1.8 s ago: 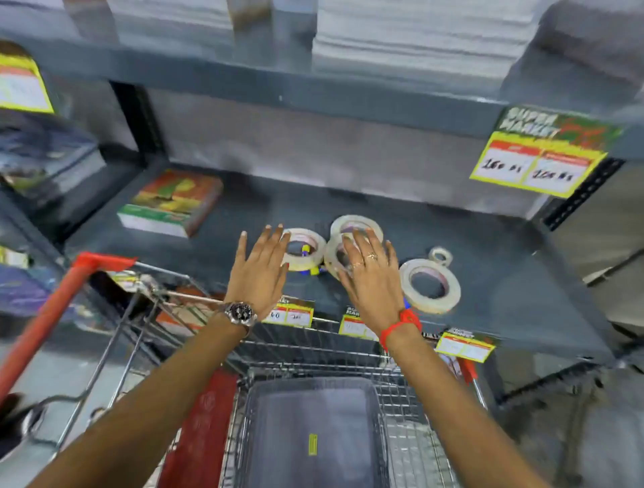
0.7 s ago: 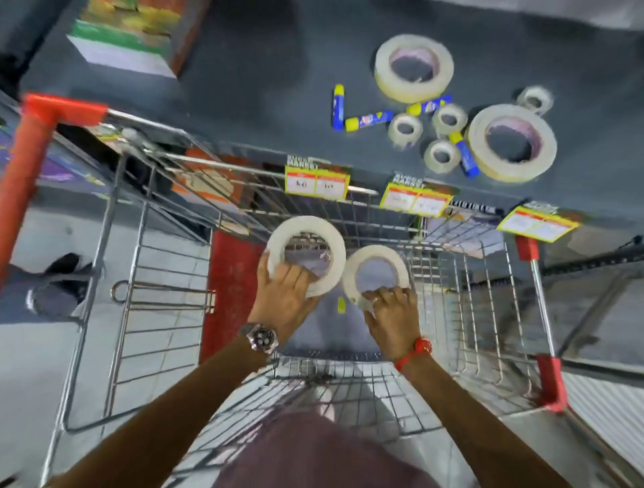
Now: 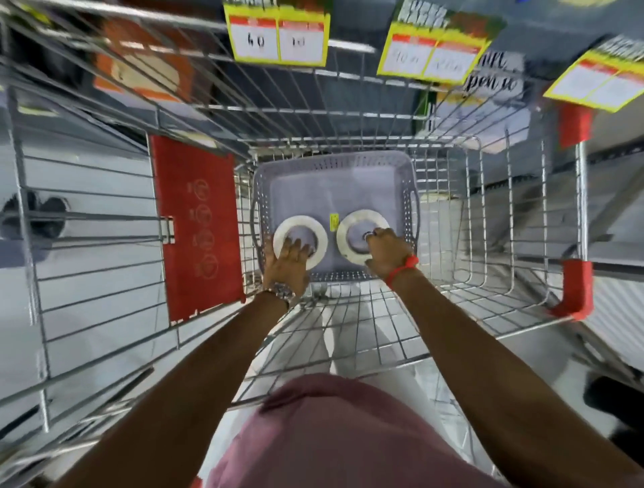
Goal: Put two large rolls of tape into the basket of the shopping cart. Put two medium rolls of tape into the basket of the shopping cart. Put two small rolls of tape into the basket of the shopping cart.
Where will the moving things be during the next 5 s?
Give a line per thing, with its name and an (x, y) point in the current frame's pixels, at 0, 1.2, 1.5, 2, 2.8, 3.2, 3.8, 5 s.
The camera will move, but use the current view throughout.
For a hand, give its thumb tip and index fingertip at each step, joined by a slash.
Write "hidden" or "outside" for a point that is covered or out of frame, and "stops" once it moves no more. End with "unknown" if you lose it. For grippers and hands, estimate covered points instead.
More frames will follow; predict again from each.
large white tape roll: hidden outside (455, 169) (372, 192) stops
small clear tape roll: hidden outside (356, 145) (320, 207) (313, 204) stops
small clear tape roll: outside outside outside outside outside outside (375, 190) (330, 213)
blue glue stick with yellow cap: outside outside outside outside outside outside (304, 167) hidden
left hand: (308, 272)/(304, 239) outside (357, 161)/(349, 154) (320, 213)/(318, 207) (356, 18)/outside outside (303, 175)/(282, 177) (321, 124)/(306, 114)
right hand: (368, 255)/(367, 235) (585, 44)/(609, 4) (418, 221)/(424, 197) (369, 212)/(370, 206) (474, 18)/outside outside (377, 203)/(373, 194) (390, 111)/(384, 99)

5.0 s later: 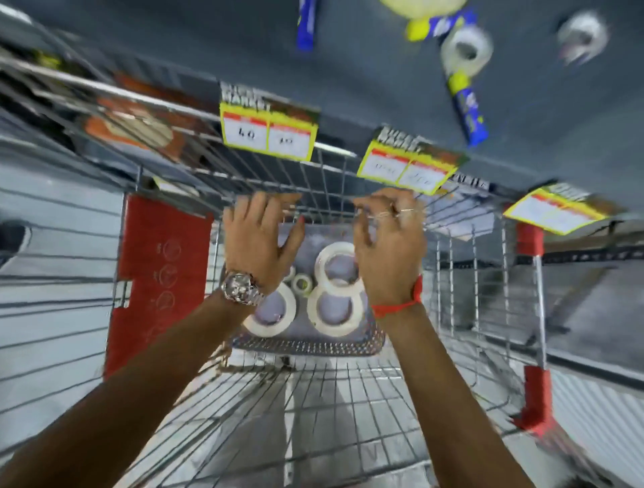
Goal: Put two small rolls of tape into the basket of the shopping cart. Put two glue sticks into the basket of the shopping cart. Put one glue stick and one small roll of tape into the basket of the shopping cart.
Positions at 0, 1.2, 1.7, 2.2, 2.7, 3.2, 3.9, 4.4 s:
small clear tape roll: (466, 50) (466, 50) (466, 50) (466, 50) (464, 50) (442, 92) (303, 306) (304, 337)
blue glue stick with yellow cap: (306, 22) (270, 252) (265, 254) (261, 256) (256, 259) stops
blue glue stick with yellow cap: (441, 25) (441, 25) (441, 25) (441, 25) (445, 23) (417, 51) (262, 311) (261, 310)
blue glue stick with yellow cap: (468, 109) (310, 265) (296, 254) (294, 258) stops
left hand: (299, 213)/(287, 201) (275, 257)/(267, 262) (267, 257)/(256, 257) (307, 229)/(306, 209) (417, 29)/(406, 7) (398, 48)/(392, 34) (255, 301)/(246, 299) (249, 297)/(239, 285)
right hand: (365, 211)/(360, 200) (306, 273)/(316, 275) (303, 253)/(308, 247) (334, 219)/(328, 212) (457, 66)/(481, 52) (443, 108)/(453, 92) (331, 289)/(334, 302) (309, 330)/(312, 339)

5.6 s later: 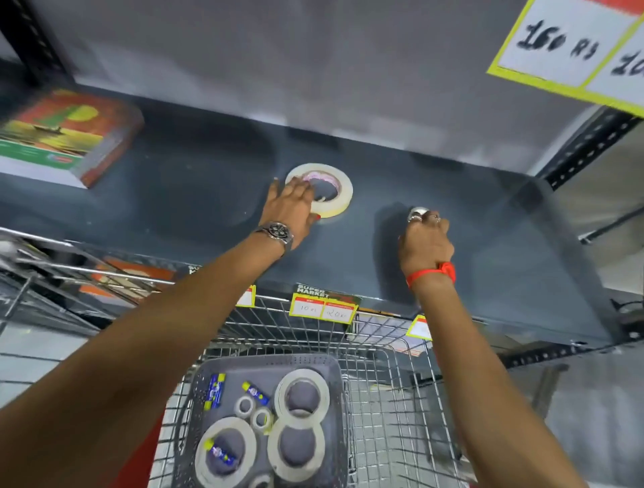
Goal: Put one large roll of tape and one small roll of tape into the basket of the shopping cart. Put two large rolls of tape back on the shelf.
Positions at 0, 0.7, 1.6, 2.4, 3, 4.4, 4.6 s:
large white tape roll: (302, 398) (302, 398) (302, 398) (300, 398) (342, 381) (485, 276) (485, 276)
large white tape roll: (319, 190) (270, 289) (234, 397) (237, 401) (269, 390) (407, 266) (407, 266)
small clear tape roll: (419, 215) (317, 333) (298, 428) (268, 445) stops
left hand: (314, 211)/(311, 182) (267, 336)/(263, 311) (234, 429)/(227, 398) (233, 432)/(238, 410) (273, 432)/(270, 414) (341, 371)/(347, 351) (259, 440)/(253, 438)
right hand: (411, 238)/(418, 219) (319, 353)/(323, 347) (299, 447)/(293, 431) (305, 440)/(305, 431) (321, 429)/(328, 417) (377, 358)/(379, 336) (313, 436)/(312, 421)

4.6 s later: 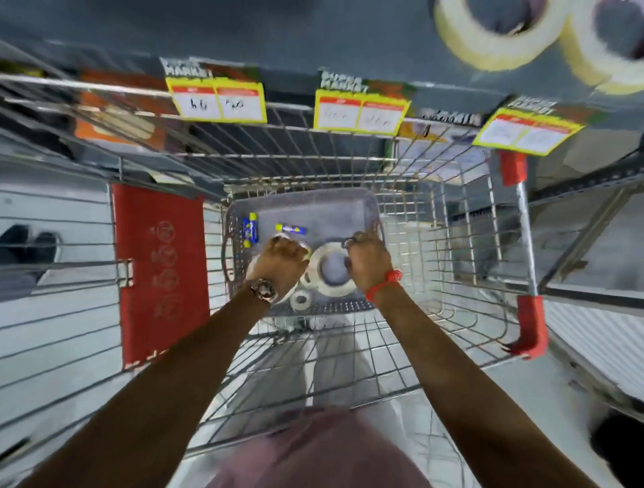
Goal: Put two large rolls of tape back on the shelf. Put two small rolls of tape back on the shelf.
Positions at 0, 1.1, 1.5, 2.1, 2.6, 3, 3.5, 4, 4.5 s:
large white tape roll: (272, 272) (267, 271) (294, 228) outside outside stops
large white tape roll: (334, 269) (340, 254) (383, 212) outside outside outside stops
small clear tape roll: (301, 300) (301, 300) (301, 300) (301, 300) (301, 300) (301, 300) (301, 300) (296, 285) (281, 217)
small clear tape roll: (309, 271) (309, 271) (309, 271) (309, 271) (309, 271) (309, 271) (310, 265) (320, 236) (337, 186)
left hand: (300, 266)/(293, 266) (286, 293)/(279, 263) (306, 277)/(303, 247) (492, 39)/outside (510, 47)/outside (383, 143)/(407, 107) (304, 286)/(292, 260) (301, 294)/(287, 267) (302, 230)/(282, 200)
right hand: (352, 262)/(350, 250) (341, 276)/(338, 262) (360, 283)/(370, 265) (624, 53)/outside (609, 43)/(627, 8) (496, 132)/(512, 104) (317, 260)/(314, 253) (300, 273)/(305, 260) (323, 197)/(333, 168)

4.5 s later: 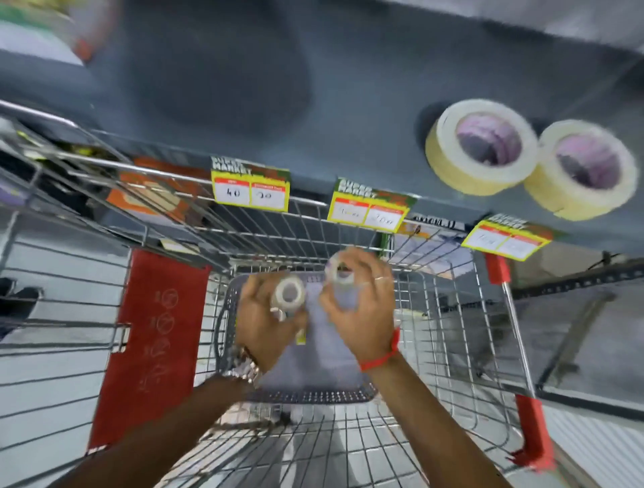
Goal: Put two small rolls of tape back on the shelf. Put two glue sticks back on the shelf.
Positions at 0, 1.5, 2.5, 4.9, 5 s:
small clear tape roll: (294, 327) (294, 327) (320, 308) hidden hidden
small clear tape roll: (290, 294) (348, 152) stops
small clear tape roll: (342, 270) (386, 157) stops
blue glue stick with yellow cap: (290, 306) (290, 306) (290, 306) (273, 298) (273, 296)
left hand: (307, 308)/(291, 278) (260, 325)/(259, 307) (285, 328)/(277, 319) (246, 347)/(232, 338) (244, 348)/(231, 335)
right hand: (330, 278)/(341, 254) (300, 316)/(301, 299) (311, 321)/(328, 299) (284, 308)/(274, 295) (288, 305)/(284, 299)

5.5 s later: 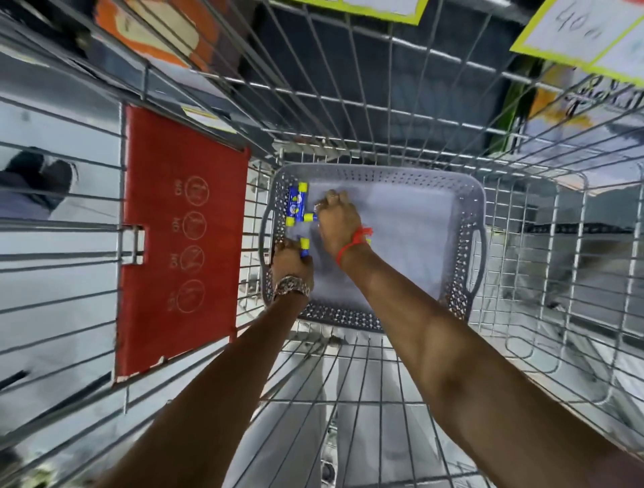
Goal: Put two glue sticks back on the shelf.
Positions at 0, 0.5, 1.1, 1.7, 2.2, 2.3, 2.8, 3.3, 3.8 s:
blue glue stick with yellow cap: (301, 200) (301, 200) (301, 200) (301, 200) (301, 200) (301, 200) (313, 202) (366, 216) (365, 163)
blue glue stick with yellow cap: (292, 206) (292, 206) (292, 206) (292, 206) (292, 206) (292, 206) (293, 201) (309, 218) (324, 156)
blue glue stick with yellow cap: (304, 249) (308, 190) outside hidden hidden hidden hidden hidden hidden
blue glue stick with yellow cap: (315, 216) (394, 188) outside hidden hidden hidden hidden hidden hidden
left hand: (303, 252)/(296, 248) (323, 195)/(324, 178) outside outside (297, 228)/(295, 220) (291, 233)/(291, 224) (285, 236)/(286, 226) (301, 219)/(293, 229) (332, 162)/(312, 154)
right hand: (326, 236)/(327, 223) (393, 193)/(392, 193) outside unknown

